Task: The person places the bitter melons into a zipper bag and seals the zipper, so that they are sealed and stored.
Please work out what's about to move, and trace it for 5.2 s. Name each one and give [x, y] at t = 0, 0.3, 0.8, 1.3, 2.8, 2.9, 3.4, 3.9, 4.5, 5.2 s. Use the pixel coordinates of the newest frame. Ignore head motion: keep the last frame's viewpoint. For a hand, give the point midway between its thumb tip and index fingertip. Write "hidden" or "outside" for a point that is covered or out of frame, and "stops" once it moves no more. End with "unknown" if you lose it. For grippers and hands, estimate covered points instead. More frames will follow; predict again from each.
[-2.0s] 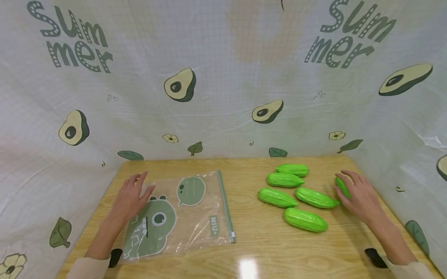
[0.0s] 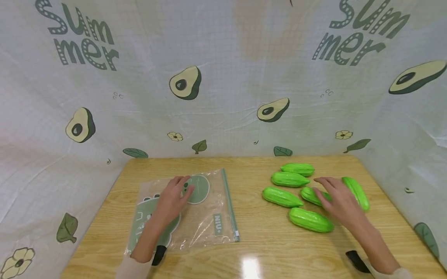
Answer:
clear zipper bag with green dinosaur print: [184, 211] [184, 211] [184, 211] [184, 211] [184, 211] [184, 211] [184, 211] [184, 211] [189, 207] [194, 201]
left hand: [192, 184] [196, 183] [203, 184] [209, 183] [229, 193] [230, 194] [230, 199] [230, 204] stops
right hand: [319, 188] [312, 188] [301, 188] [290, 189] [264, 198] [262, 199] [257, 201] [255, 202] [250, 201] [242, 201]

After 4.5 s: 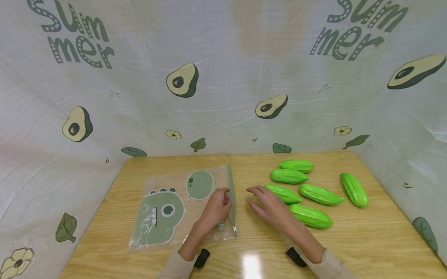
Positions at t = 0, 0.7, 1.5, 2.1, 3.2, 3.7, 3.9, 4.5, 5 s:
clear zipper bag with green dinosaur print: [188, 205] [193, 199] [196, 196] [198, 188] [199, 193] stops
right hand: [249, 198] [241, 199] [240, 196] [241, 193] [244, 193] [244, 193] [244, 193] [254, 190] [266, 190]

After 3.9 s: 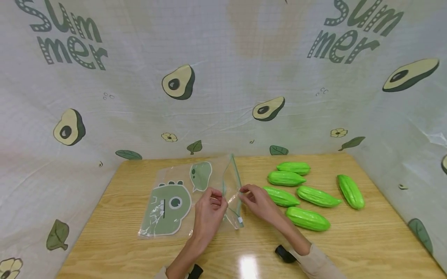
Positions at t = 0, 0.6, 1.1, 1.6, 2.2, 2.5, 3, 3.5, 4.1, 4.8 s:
right hand: [242, 196] [251, 193] [264, 193] [273, 193] [280, 195] [283, 196] [287, 198] [287, 198] [286, 198] [286, 194]

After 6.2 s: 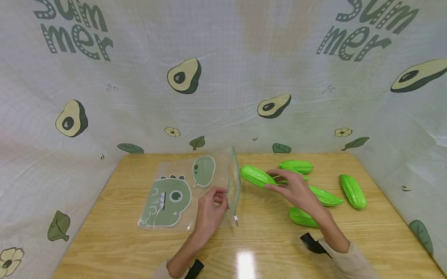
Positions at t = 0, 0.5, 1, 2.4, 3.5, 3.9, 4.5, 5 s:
green bitter melon: [259, 177] [250, 178] [246, 181] [234, 184] [226, 186] [222, 188] [218, 189] [215, 190]
right hand: [268, 182] [259, 183] [254, 185] [241, 185] [231, 187] [229, 188] [227, 190] [226, 191]

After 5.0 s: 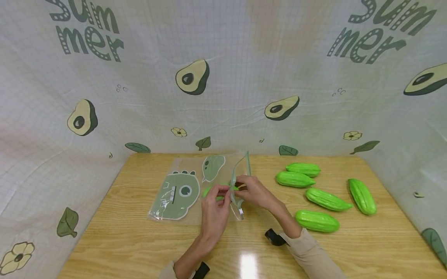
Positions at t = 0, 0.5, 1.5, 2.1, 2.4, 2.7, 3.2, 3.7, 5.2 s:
right hand: [232, 193] [238, 190] [261, 191] [279, 193] [288, 196] [299, 199] [313, 205] [324, 215] [332, 225]

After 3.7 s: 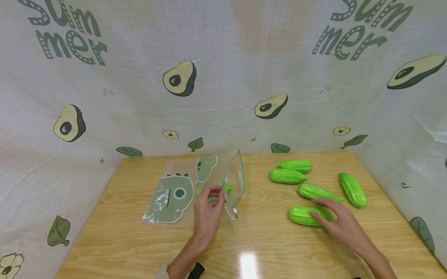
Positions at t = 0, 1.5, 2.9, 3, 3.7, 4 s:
green bitter melon: [310, 216] [311, 215] [297, 199] [295, 197] [283, 187] [278, 183]
right hand: [316, 210] [324, 219] [308, 203] [306, 202] [294, 192] [288, 187]

